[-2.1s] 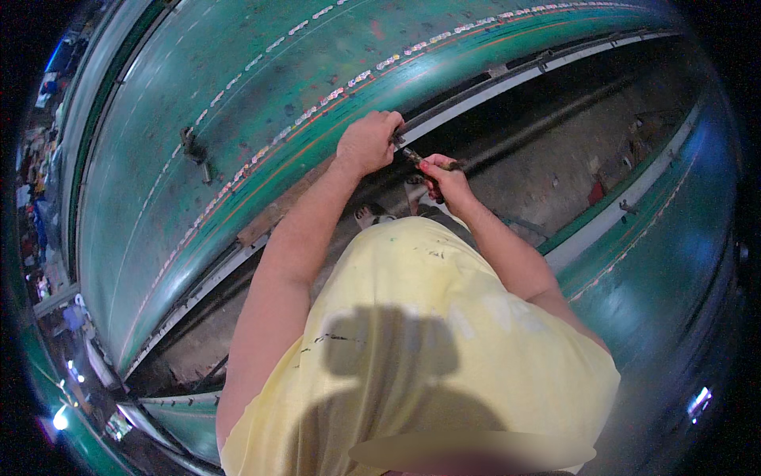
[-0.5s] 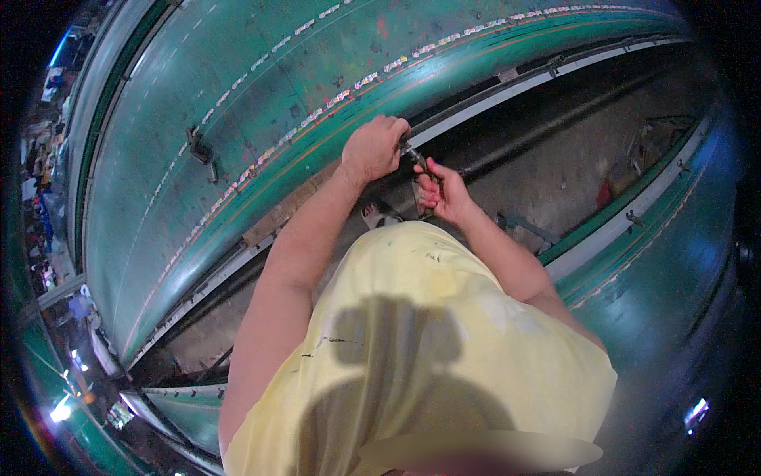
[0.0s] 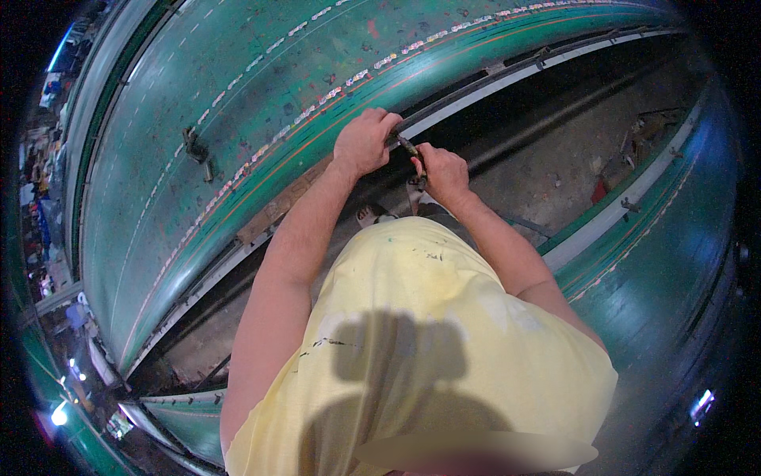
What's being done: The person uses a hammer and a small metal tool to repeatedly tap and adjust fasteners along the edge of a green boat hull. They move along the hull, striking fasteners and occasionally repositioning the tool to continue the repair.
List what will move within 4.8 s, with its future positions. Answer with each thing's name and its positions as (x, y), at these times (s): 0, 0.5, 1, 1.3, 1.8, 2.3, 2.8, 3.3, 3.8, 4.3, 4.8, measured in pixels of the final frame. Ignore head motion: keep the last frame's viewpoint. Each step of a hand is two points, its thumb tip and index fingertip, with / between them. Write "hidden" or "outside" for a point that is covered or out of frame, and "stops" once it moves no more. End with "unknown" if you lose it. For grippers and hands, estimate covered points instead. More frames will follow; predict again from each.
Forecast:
wooden stick: (291, 194) (292, 192) (291, 191) (305, 183) (308, 180) (255, 111) (204, 165) (208, 183) (319, 54) (443, 7) (469, 72)
Y-shaped socket wrench: (417, 158) (420, 164) (419, 163) (451, 174) (412, 151) (489, 110) (443, 93) (434, 106) (469, 94) (561, 62) (545, 58)
tubular metal clamp fastener: hidden hidden hidden hidden hidden hidden hidden (452, 150) (452, 150) (452, 150) (499, 92)
left hand: (384, 144)/(399, 119) (389, 145)/(396, 124) (390, 144)/(395, 125) (384, 150)/(373, 129) (386, 154)/(371, 138) (284, 100)/(266, 74) (204, 155)/(178, 165) (206, 176)/(198, 182) (323, 46)/(305, 45) (451, 8)/outside (477, 80)/(461, 62)
right hand: (413, 159)/(420, 153) (410, 160)/(415, 157) (408, 159)/(412, 162) (443, 173)/(450, 159) (405, 158)/(407, 159) (480, 108)/(475, 112) (437, 102)/(435, 105) (427, 116)/(427, 119) (460, 102)/(460, 100) (548, 68)/(550, 53) (536, 63)/(538, 54)

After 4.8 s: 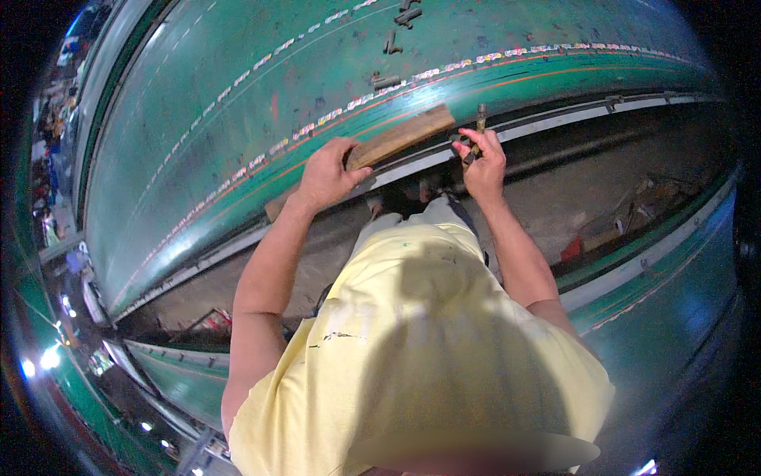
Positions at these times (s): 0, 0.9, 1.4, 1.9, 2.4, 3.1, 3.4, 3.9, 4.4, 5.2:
wooden stick: (360, 158) (362, 168) (365, 165) (342, 175) (341, 173) (342, 174) (328, 186) (316, 190) (356, 153) (356, 163)
Y-shaped socket wrench: (477, 136) (486, 120) (469, 121) (476, 174) (463, 180) (474, 169) (448, 190) (459, 168) (488, 157) (491, 163)
tubular metal clamp fastener: (457, 139) (473, 116) (459, 124) (463, 129) (451, 136) (454, 137) (445, 146) (449, 137) hidden hidden
left hand: (367, 168)/(356, 144) (367, 180)/(362, 153) (375, 180)/(373, 148) (446, 147)/(462, 124) (444, 139)/(449, 129) (443, 144)/(450, 131) (441, 142)/(447, 132) (441, 142)/(452, 129) (467, 142)/(472, 124) (475, 136)/(470, 131)
right hand: (461, 142)/(467, 130) (468, 128)/(471, 114) (468, 141)/(456, 123) (473, 174)/(473, 154) (468, 180)/(464, 162) (464, 162)/(456, 165) (454, 171)/(443, 178) (457, 166)/(463, 158) (478, 155)/(480, 149) (486, 148)/(481, 163)

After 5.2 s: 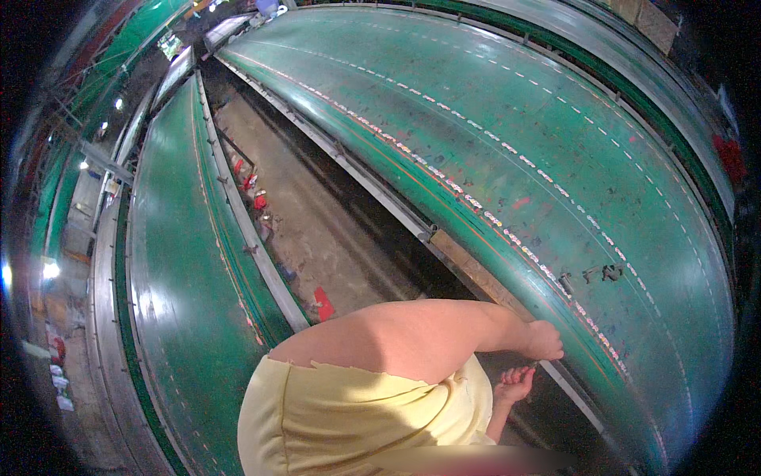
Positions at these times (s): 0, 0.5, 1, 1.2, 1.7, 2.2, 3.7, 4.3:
wooden stick: (485, 280) (486, 278) (480, 275) (487, 278) (491, 279) (569, 262) (633, 318) (625, 353)
Y-shaped socket wrench: (527, 378) (526, 376) (540, 437) (546, 437) (531, 361) (542, 407) (621, 431) (643, 403)
tubular metal clamp fastener: hidden hidden (551, 348) (551, 348) (551, 348) (551, 348) (551, 348) (593, 427)
left hand: (546, 357)/(547, 351) (544, 352)/(548, 348) (520, 334)/(533, 325) (519, 329)/(530, 315) (516, 332)/(526, 317) (558, 274)/(575, 253) (625, 335)/(631, 312) (613, 369)/(618, 349)
right hand: (536, 368)/(524, 371) (532, 370)/(522, 369) (540, 426)/(548, 427) (550, 428)/(550, 426) (525, 358)/(523, 360) (541, 398)/(537, 396) (617, 424)/(619, 424) (600, 427)/(613, 421)

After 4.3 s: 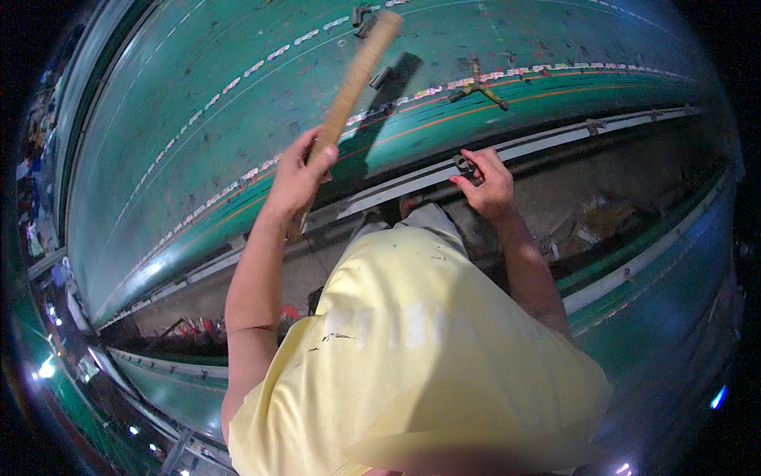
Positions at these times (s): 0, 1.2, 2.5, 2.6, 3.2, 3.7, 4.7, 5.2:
wooden stick: (335, 121) (359, 193) (331, 209) (331, 207) (326, 201) (352, 185) (336, 202) (331, 205)
Y-shaped socket wrench: (478, 87) (478, 87) (478, 87) (478, 87) (487, 98) (476, 206) (470, 198) (477, 204)
left hand: (338, 157)/(328, 128) (352, 209)/(354, 181) (436, 181)/(452, 131) (435, 182)/(451, 132) (440, 168)/(450, 154) (443, 160)/(449, 152) (441, 167)/(446, 156) (439, 175)/(452, 156)
right hand: (461, 171)/(464, 150) (482, 171)/(481, 153) (475, 174)/(464, 158) (477, 172)/(466, 158) (487, 98)/(487, 90) (472, 206)/(472, 195) (460, 189)/(454, 186) (466, 201)/(467, 191)

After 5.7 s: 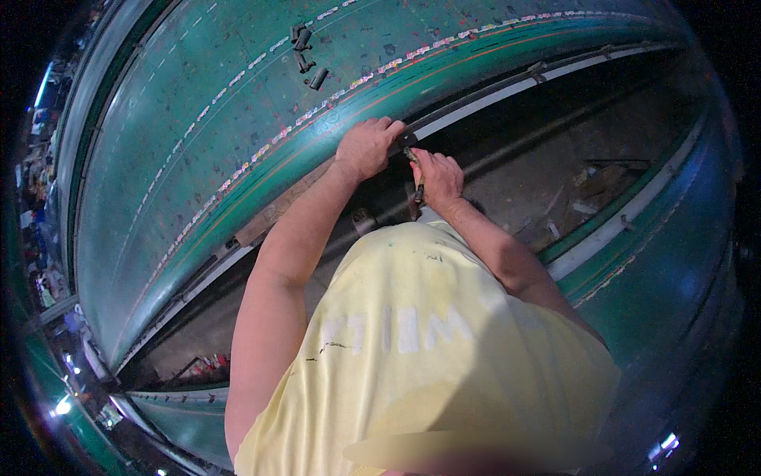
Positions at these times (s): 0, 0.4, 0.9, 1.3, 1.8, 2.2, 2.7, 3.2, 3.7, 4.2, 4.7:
wooden stick: (291, 199) (301, 197) (293, 198) (290, 198) (293, 198) (291, 195) (304, 190) (305, 190) (315, 152) (231, 145) (231, 145)
Y-shaped socket wrench: (417, 174) (422, 175) (423, 167) (416, 170) (425, 175) (412, 176) (496, 162) (420, 157) (484, 160) (470, 165) (467, 162)
left hand: (384, 148)/(395, 131) (389, 148)/(394, 137) (384, 150)/(396, 128) (387, 149)/(400, 125) (391, 149)/(396, 136) (386, 148)/(392, 134) (360, 168)/(347, 150) (363, 169)/(350, 150) (347, 147)/(337, 124) (334, 119)/(325, 92) (397, 149)/(402, 138)
right hand: (412, 164)/(414, 150) (409, 166)/(408, 167) (413, 164)/(409, 164) (412, 163)/(413, 150) (410, 164)/(411, 163) (412, 155)/(407, 161) (481, 154)/(481, 148) (410, 150)/(410, 157) (475, 160)/(467, 163) (460, 166)/(453, 168) (458, 163)/(455, 164)

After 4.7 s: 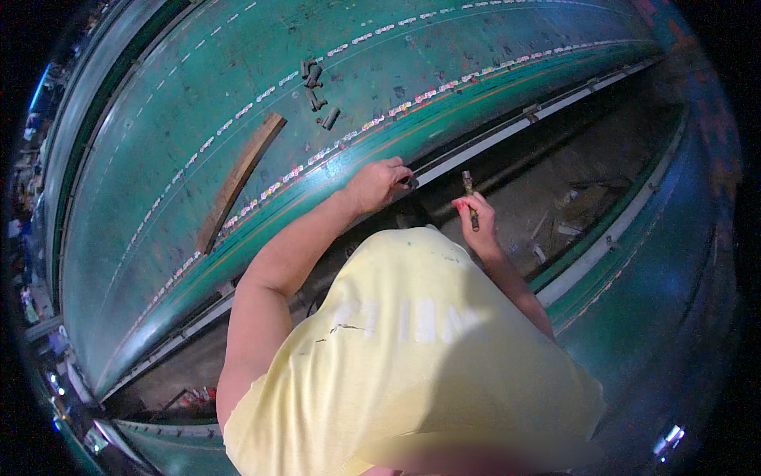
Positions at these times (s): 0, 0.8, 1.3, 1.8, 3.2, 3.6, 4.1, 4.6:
Y-shaped socket wrench: (471, 200) (460, 216) (441, 201) (423, 204) (428, 206) (422, 211) (432, 207) (429, 206)
left hand: (404, 188)/(409, 177) (401, 179)/(416, 163) (402, 176)/(415, 159) (401, 180)/(410, 166) (402, 182)/(413, 164) (399, 183)/(409, 170) (399, 181)/(409, 172) (397, 184)/(412, 166)
right hand: (461, 200)/(457, 201) (446, 214)/(449, 204) (433, 204)/(441, 199) (420, 200)/(425, 195) (425, 203)/(430, 196) (417, 204)/(421, 195) (427, 208)/(437, 187) (424, 207)/(430, 204)

